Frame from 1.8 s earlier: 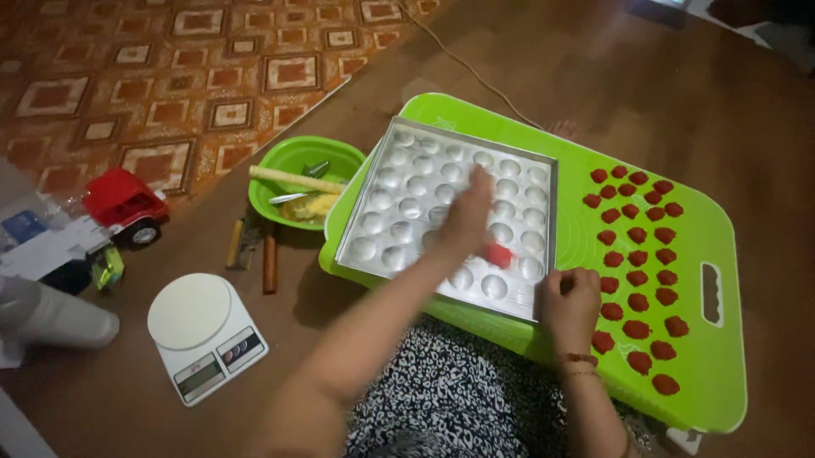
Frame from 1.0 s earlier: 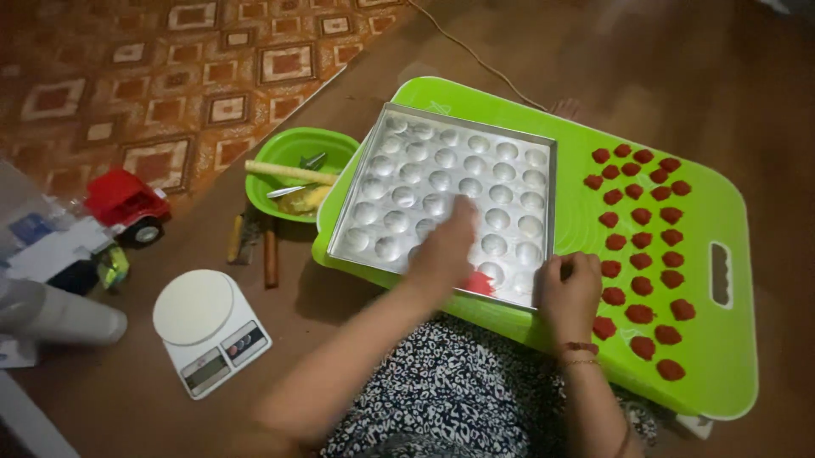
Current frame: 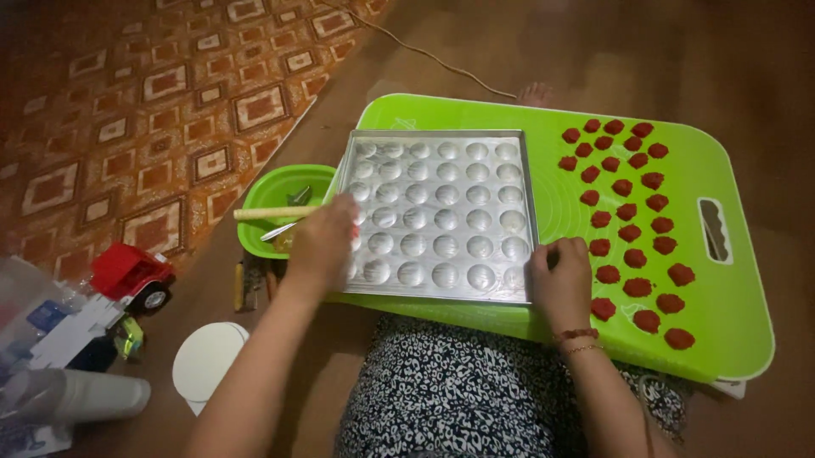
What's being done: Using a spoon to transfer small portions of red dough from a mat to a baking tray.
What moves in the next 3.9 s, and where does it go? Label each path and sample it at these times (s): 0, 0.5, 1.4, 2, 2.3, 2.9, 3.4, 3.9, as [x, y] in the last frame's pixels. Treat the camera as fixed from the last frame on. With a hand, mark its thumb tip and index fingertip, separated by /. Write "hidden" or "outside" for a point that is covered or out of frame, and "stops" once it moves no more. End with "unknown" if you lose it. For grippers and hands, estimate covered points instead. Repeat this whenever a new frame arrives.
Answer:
red silicone pastry brush: [354, 229] [352, 198] [483, 263] [481, 262] [480, 261] [492, 190] [511, 130] [362, 131]
left hand: [351, 222]/[355, 219] [349, 165]/[346, 165] [470, 256]/[474, 247] [417, 170]/[420, 175] [477, 214]/[483, 212] [493, 161]/[494, 157] [505, 139]/[510, 126] [357, 130]/[356, 130]

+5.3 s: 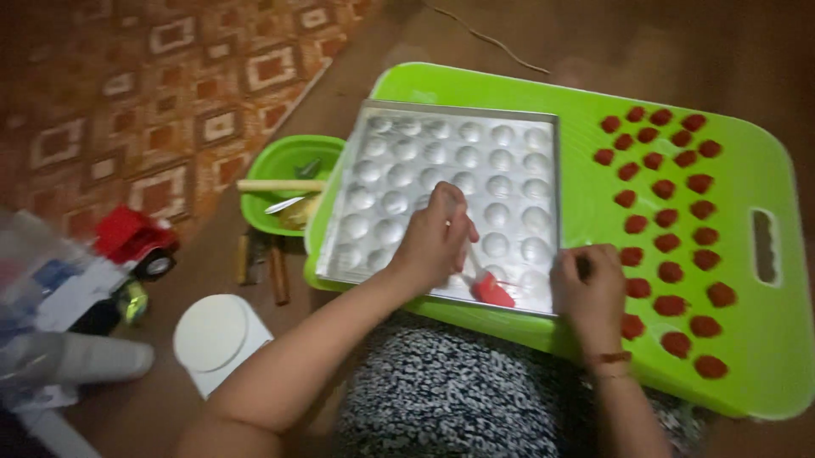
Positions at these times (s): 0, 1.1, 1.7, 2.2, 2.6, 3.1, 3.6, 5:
red silicone pastry brush: [479, 271] hidden [418, 146] [509, 168] [519, 163] [500, 143] [481, 123] [369, 184]
left hand: [460, 206]/[460, 207] [383, 81]/[382, 73] [418, 102]/[427, 113] [506, 101]/[508, 107] [514, 128]/[509, 92] [504, 60]/[506, 61] [476, 69]/[472, 69] [353, 163]/[360, 145]
right hand: [562, 255]/[566, 260] [567, 265]/[574, 270] [560, 261]/[564, 268] [561, 261]/[561, 270] [559, 262]/[559, 269] [562, 263]/[567, 268] [562, 267]/[567, 273] [567, 269]/[574, 276]

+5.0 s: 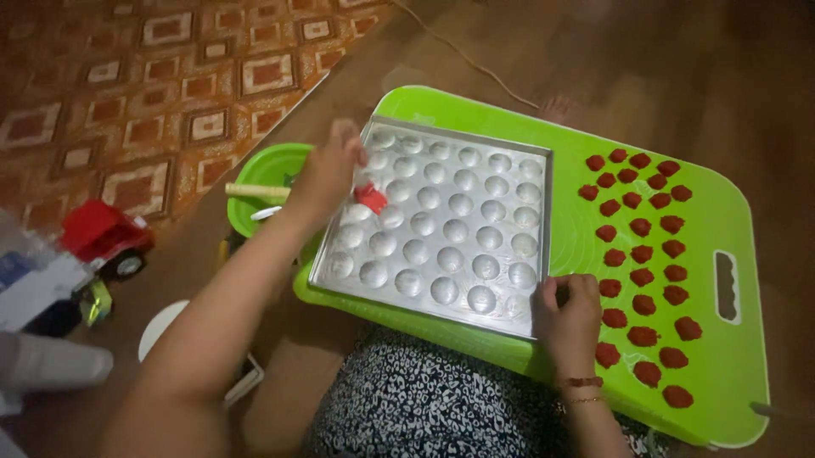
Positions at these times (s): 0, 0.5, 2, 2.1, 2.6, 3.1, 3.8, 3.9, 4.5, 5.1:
red silicone pastry brush: [364, 188] [343, 258] [499, 274] [502, 223] [498, 279] [474, 195] [478, 191] [482, 256] [527, 157] [520, 136]
left hand: [350, 167]/[359, 149] [350, 209]/[345, 209] [529, 195]/[535, 211] [518, 151]/[528, 167] [529, 214]/[534, 229] [485, 143]/[493, 152] [505, 135]/[505, 156] [532, 197]/[523, 227] [553, 129]/[566, 109] [549, 94]/[559, 95]

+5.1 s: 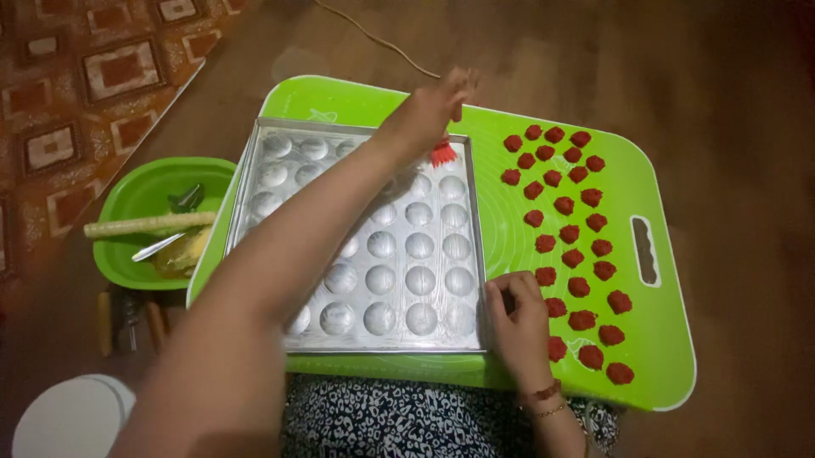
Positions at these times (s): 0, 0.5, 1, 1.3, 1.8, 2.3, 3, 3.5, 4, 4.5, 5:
red silicone pastry brush: [443, 142] [413, 180] [399, 317] [364, 141] [358, 277] [332, 239] [327, 203] [302, 145] [268, 324] [266, 116] [236, 275]
left hand: [467, 95]/[477, 93] [420, 112]/[431, 129] [447, 241]/[459, 249] [375, 85]/[391, 77] [381, 188]/[398, 204] [349, 158]/[368, 183] [331, 124]/[341, 132] [294, 84]/[301, 79] [296, 246]/[308, 252] [256, 71]/[260, 64] [220, 187]/[235, 196]
right hand: [489, 290]/[488, 295] [489, 292]/[490, 297] [488, 293]/[491, 299] [487, 298]/[488, 301] [489, 297]/[492, 302] [488, 302]/[489, 307] [491, 302]/[495, 307] [494, 304]/[497, 310] [495, 301]/[498, 305] [495, 297]/[500, 300] [491, 303]/[498, 310]

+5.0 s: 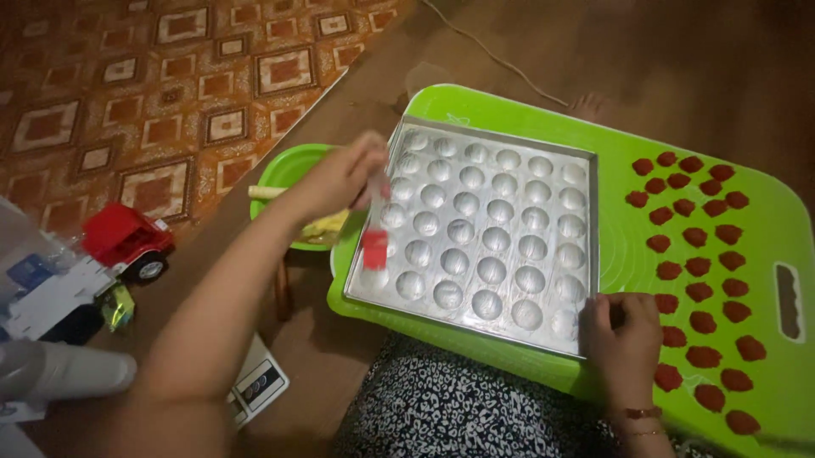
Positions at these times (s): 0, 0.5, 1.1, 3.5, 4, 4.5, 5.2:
red silicone pastry brush: [376, 226] [338, 91] [258, 227] hidden [483, 192] stops
long metal spoon: hidden hidden hidden hidden [496, 277] [650, 291] [639, 293]
red dough piece: [667, 377] [667, 377] [667, 377] [667, 377] [667, 377] [667, 377] [630, 345]
left hand: [380, 149]/[388, 159] [303, 86]/[294, 64] [233, 238]/[238, 234] [248, 205]/[247, 201] [419, 267]/[434, 265] [615, 264]/[617, 259] [598, 260]/[604, 258]
right hand: [598, 302]/[604, 311] [598, 304]/[604, 311] [600, 305]/[606, 312] [741, 326]/[744, 326] [691, 374]/[730, 350] [647, 350]/[681, 332] [653, 348]/[678, 333]

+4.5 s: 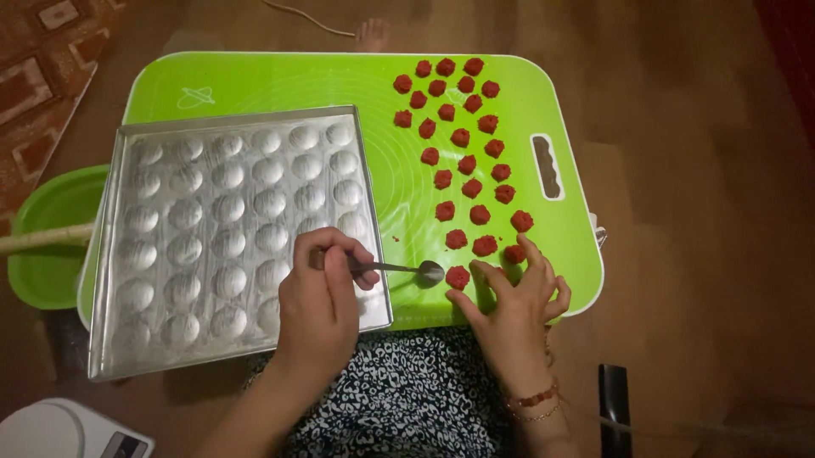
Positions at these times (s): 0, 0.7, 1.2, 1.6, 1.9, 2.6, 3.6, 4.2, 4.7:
long metal spoon: [386, 267] [386, 269] [373, 276] [285, 319] [301, 342] [279, 325] [431, 277] [429, 272] [282, 303]
red dough piece: [457, 276] [468, 277] [447, 283] [377, 294] [373, 300] stops
red dough piece: [504, 277] [504, 277] [504, 277] [504, 277] [504, 277] [504, 277] [504, 277] [486, 284] [369, 271]
left hand: [339, 256]/[347, 246] [333, 253]/[344, 245] [307, 264]/[319, 255] [199, 338]/[205, 319] [232, 383]/[238, 371] [170, 413]/[188, 390] [387, 265]/[385, 245] [381, 259]/[383, 241] [204, 332]/[209, 311]
right hand: [447, 299]/[470, 269] [453, 293]/[470, 270] [434, 305]/[451, 276] [421, 325]/[443, 286] [384, 334]/[405, 292] [402, 323]/[426, 280] [488, 296]/[512, 276] [481, 302]/[504, 277] [444, 321]/[458, 291]

